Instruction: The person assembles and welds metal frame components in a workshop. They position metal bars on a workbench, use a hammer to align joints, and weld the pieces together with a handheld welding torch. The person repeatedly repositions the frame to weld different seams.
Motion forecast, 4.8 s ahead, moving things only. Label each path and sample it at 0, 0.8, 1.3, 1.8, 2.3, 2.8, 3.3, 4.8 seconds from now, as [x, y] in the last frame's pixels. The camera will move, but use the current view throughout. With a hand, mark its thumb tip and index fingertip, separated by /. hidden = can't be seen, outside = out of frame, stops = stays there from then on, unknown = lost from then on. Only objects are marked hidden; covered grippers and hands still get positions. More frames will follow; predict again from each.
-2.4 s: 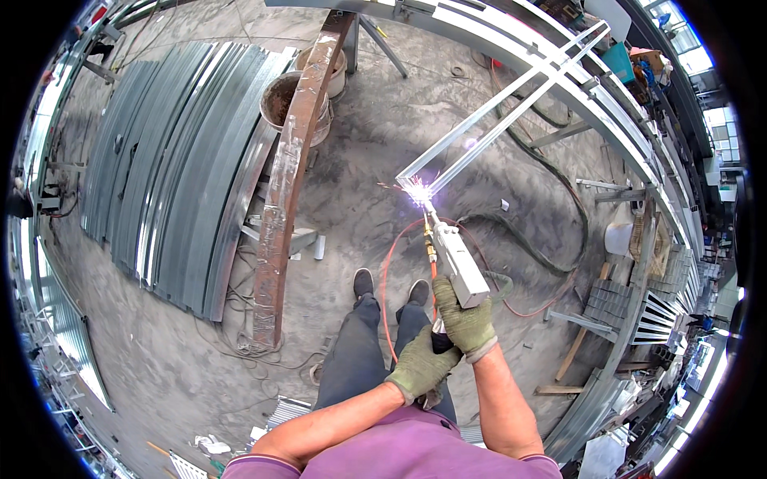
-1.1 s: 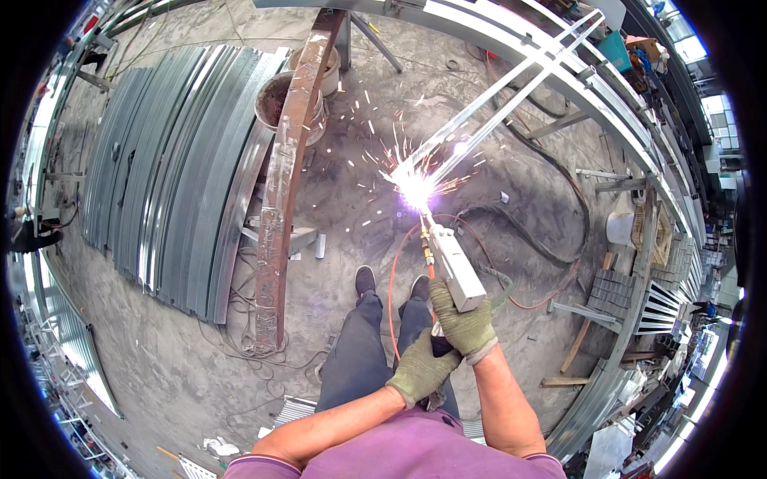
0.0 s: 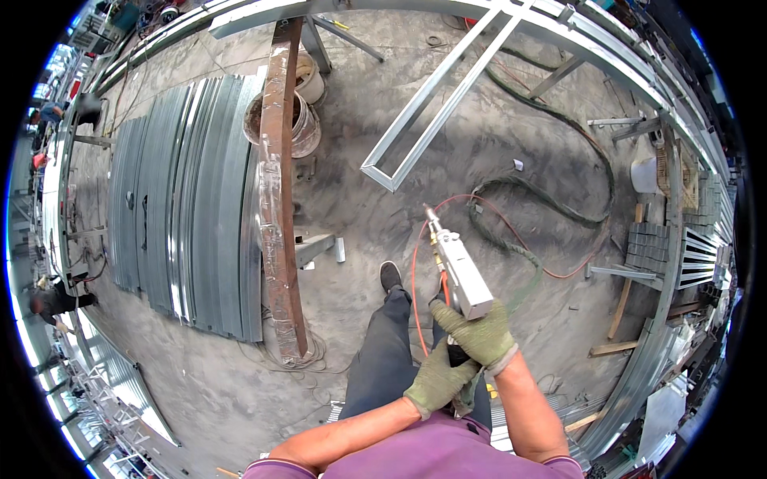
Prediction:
silver handheld welding torch: [461, 271] [527, 285] [517, 278] [515, 264] [452, 270] [460, 191] [454, 115] [460, 38]
metal-handled hammer: hidden hidden hidden hidden hidden outside outside [333, 164]
left hand: [481, 358]/[467, 344] [386, 193]/[369, 192] [390, 197]/[370, 199] [415, 291]/[409, 290] [489, 323]/[480, 311] [485, 270]/[460, 253] [489, 163]/[464, 158] [466, 80]/[457, 80]
right hand: [436, 309]/[450, 292] [515, 310]/[519, 303] [506, 306]/[507, 293] [499, 296]/[500, 279] [449, 328]/[447, 303] [517, 146]/[505, 129] outside [333, 149]/[316, 150]

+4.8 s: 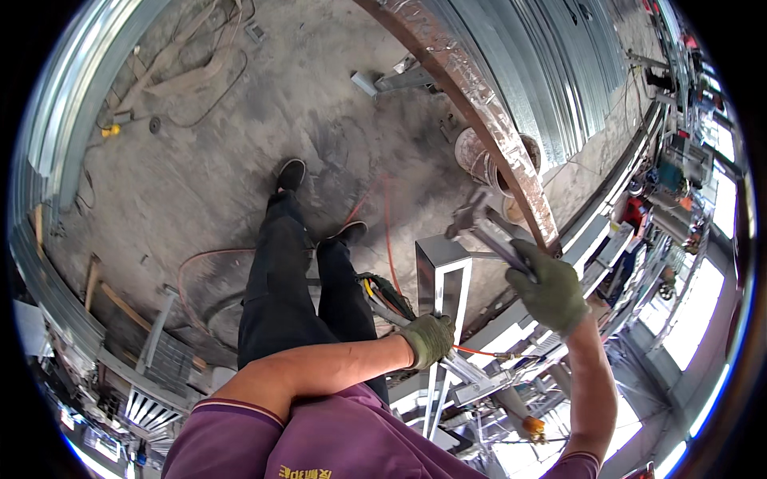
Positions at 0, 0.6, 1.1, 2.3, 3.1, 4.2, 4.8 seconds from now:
silver handheld welding torch: [465, 369] [482, 368] [486, 369] [482, 370] [482, 369] [479, 369] [457, 385]
metal-handled hammer: [494, 237] [476, 193] [465, 209] [478, 252] [476, 263] [475, 234] [499, 240]
left hand: [435, 347]/[438, 339] [448, 345]/[450, 338] [453, 346]/[456, 340] [448, 349]/[451, 344] [447, 354]/[451, 344] [444, 357]/[450, 342] [428, 359]/[433, 350]
right hand: [514, 271]/[519, 247] [480, 234]/[485, 212] [469, 230]/[480, 208] [493, 274]/[498, 252] [494, 290]/[498, 267] [489, 275]/[492, 248] [516, 266]/[519, 244]

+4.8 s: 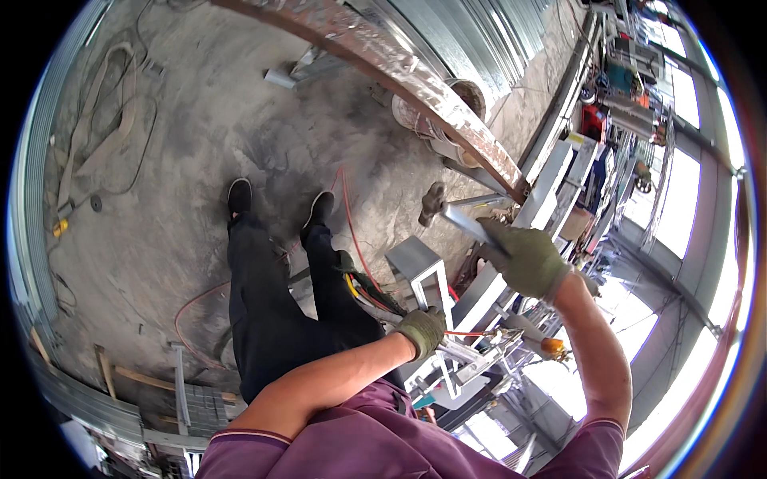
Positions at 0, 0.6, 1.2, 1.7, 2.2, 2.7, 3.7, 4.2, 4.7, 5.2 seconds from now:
silver handheld welding torch: [463, 354] [436, 377] [436, 378] [439, 381] [443, 377] [436, 373] [396, 320] [401, 330] [444, 350] [428, 336]
metal-handled hammer: [463, 223] [489, 178] [522, 197] [525, 216] [524, 210] [516, 209] [502, 313] [485, 298] [494, 308] [494, 308]
left hand: [428, 339]/[430, 328] [410, 357]/[408, 344] [409, 361]/[407, 345] [407, 359]/[406, 344] [410, 354]/[408, 340] [407, 347]/[405, 334] [393, 331]/[396, 322] [396, 324]/[400, 319] [420, 341]/[431, 332] [392, 343]/[404, 348]
right hand: [487, 248]/[484, 220] [480, 212]/[473, 201] [466, 220]/[457, 211] [486, 248]/[474, 242] [485, 248]/[472, 241] [469, 235]/[462, 229] [477, 319]/[484, 314] [463, 308]/[471, 308] [420, 349]/[425, 341] [396, 325]/[403, 317]

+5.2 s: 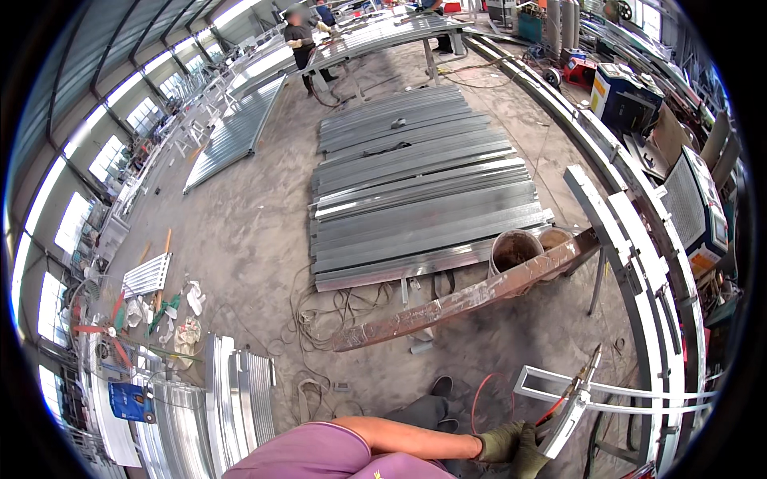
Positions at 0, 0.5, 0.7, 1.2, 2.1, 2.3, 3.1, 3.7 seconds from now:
silver handheld welding torch: [568, 417] [527, 473] outside [471, 463] [488, 443] [485, 434] [481, 418] [488, 414]
left hand: [538, 440]/[554, 437] [437, 466]/[441, 450] [352, 430]/[347, 416] [304, 426]/[298, 416] [464, 389]/[474, 384] [468, 399]/[490, 393] [452, 413]/[480, 409] unknown
right hand: [528, 428]/[538, 420] [507, 466]/[512, 468] [494, 471]/[504, 470] [456, 450]/[470, 448] [474, 423]/[485, 424] [470, 416]/[481, 417] [474, 403]/[482, 404] [476, 400]/[480, 402]

